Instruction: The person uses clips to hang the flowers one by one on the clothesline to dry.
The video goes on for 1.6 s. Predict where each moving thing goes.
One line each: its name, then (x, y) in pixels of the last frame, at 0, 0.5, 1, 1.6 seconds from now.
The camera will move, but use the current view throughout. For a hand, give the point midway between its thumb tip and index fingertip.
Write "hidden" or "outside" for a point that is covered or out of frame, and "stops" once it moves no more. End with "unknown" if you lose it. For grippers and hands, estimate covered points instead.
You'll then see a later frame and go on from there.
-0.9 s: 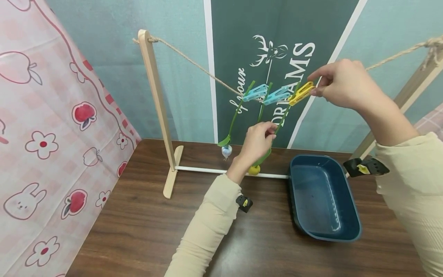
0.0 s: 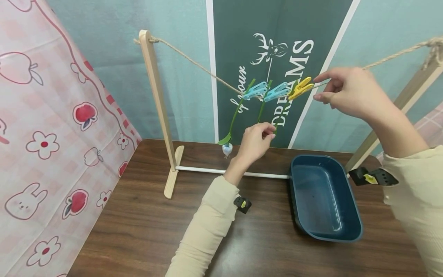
left hand: (281, 133) (276, 133) (269, 132) (260, 133)
right hand: (322, 87) (319, 104) (318, 120) (319, 126)

